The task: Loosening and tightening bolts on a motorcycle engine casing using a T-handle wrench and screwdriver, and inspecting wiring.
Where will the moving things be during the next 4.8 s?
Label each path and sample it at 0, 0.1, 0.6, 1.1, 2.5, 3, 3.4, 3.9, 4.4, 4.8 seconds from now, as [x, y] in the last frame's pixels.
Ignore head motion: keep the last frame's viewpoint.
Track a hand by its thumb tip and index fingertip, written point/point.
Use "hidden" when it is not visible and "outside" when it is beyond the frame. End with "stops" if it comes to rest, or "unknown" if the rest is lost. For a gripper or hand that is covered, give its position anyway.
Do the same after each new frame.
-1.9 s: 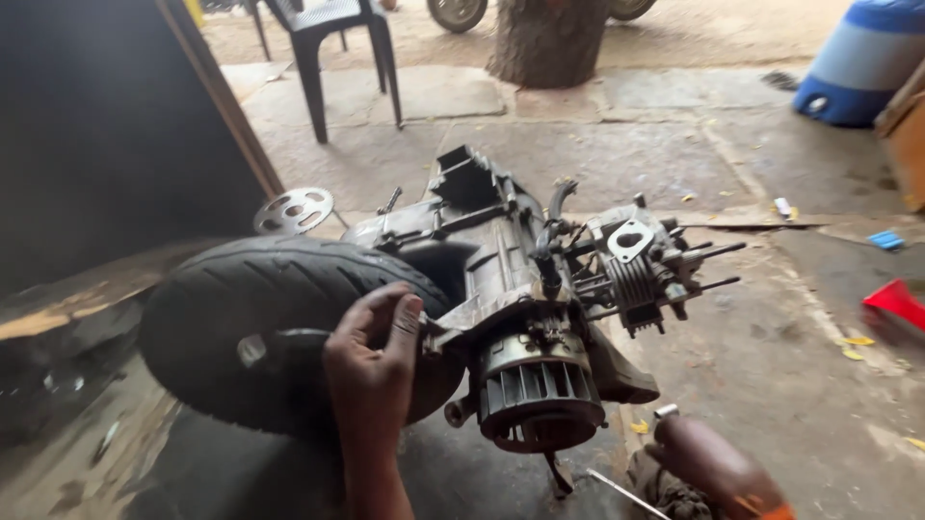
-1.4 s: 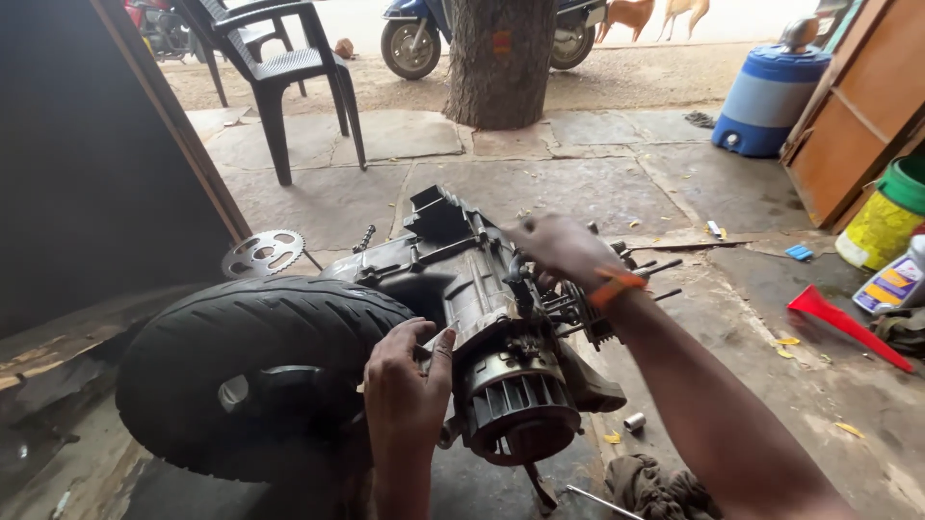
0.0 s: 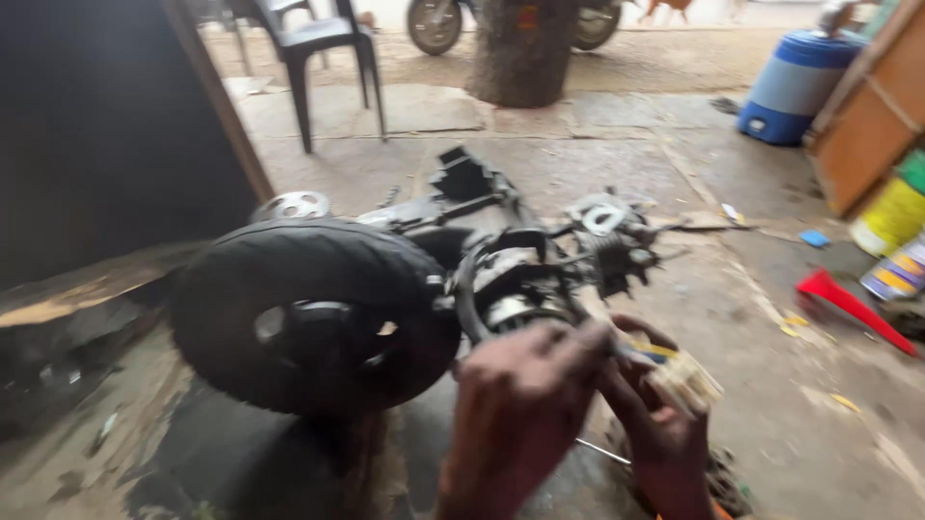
corrugated wiring harness with white connector: [480, 332] [504, 355] [532, 367] [504, 365] [516, 375] [516, 336] [510, 369] [521, 365] [513, 364] [498, 365]
left hand: [582, 360]/[582, 324] [636, 386]/[632, 359] [690, 422]/[682, 366] [661, 414]/[650, 343] [618, 379]/[604, 374] [568, 365]/[569, 361] [661, 420]/[636, 406] [634, 388]/[641, 380] [626, 429]/[627, 431] [604, 436]/[600, 424]
right hand: [597, 387]/[605, 345] [650, 416]/[671, 355] [703, 426]/[688, 380] [681, 421]/[667, 385] [628, 423]/[633, 399] [649, 416]/[649, 394] [665, 415]/[658, 388] [686, 435]/[684, 409] [649, 428]/[642, 414] [629, 421]/[615, 418]

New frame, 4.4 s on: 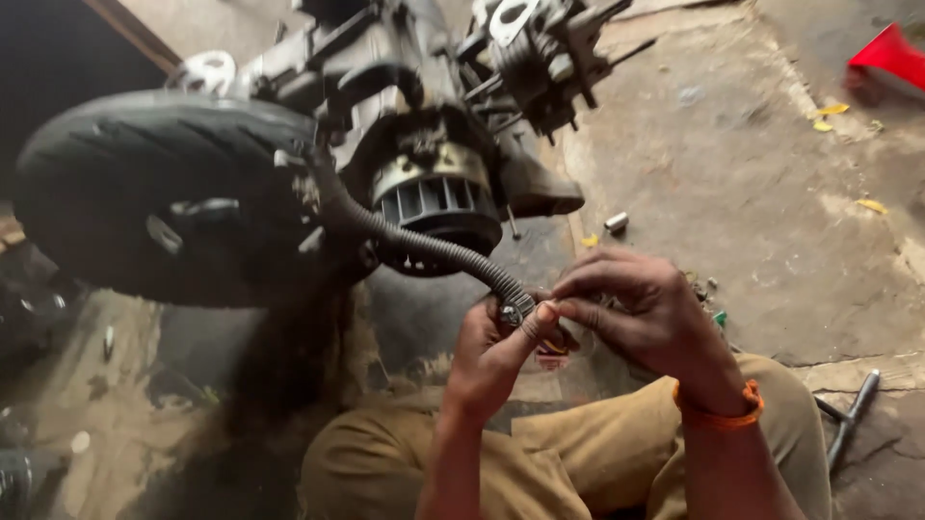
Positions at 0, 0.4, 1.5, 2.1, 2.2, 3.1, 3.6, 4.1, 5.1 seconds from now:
corrugated wiring harness with white connector: [419, 246] [402, 249] [396, 252] [404, 266] [404, 266] [406, 266] [418, 264] [416, 266] [384, 265]
dark olive cleaning rag: hidden hidden [633, 312] [583, 311] [588, 306] [579, 307] [605, 290] [605, 309] [597, 298]
left hand: [544, 310]/[554, 309] [517, 321]/[520, 305] [531, 328]/[523, 306] [549, 324]/[542, 303] [548, 322]/[540, 301] [533, 323]/[535, 317] [562, 338]/[557, 326] [562, 335]/[560, 320] [497, 367]/[498, 323]
right hand: [565, 309]/[558, 293] [544, 302]/[533, 298] [651, 269]/[663, 268] [581, 272]/[578, 251] [590, 276]/[590, 246] [566, 311]/[549, 290] [609, 260]/[594, 255] [597, 280]/[586, 269] [618, 269]/[635, 253]

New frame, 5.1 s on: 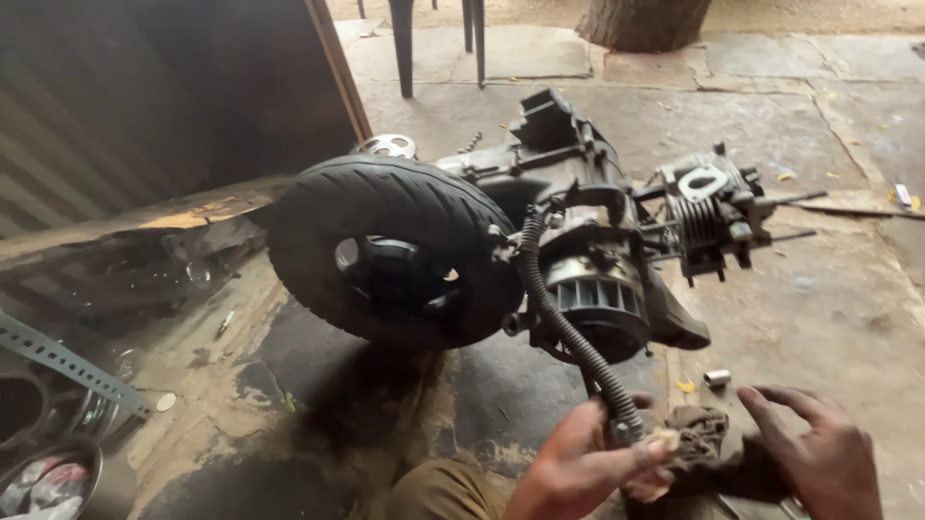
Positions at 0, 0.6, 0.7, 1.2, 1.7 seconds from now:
corrugated wiring harness with white connector: [559, 326] [426, 190] [434, 199] [484, 161] [496, 138]
left hand: [651, 443]/[645, 408] [338, 224]/[339, 177] [397, 181]/[366, 140] [448, 166]/[432, 150] [496, 95]/[484, 56]
right hand: [745, 400]/[760, 392] [624, 236]/[633, 211] [588, 204]/[594, 173] [602, 145]/[597, 141] [602, 155]/[596, 168]

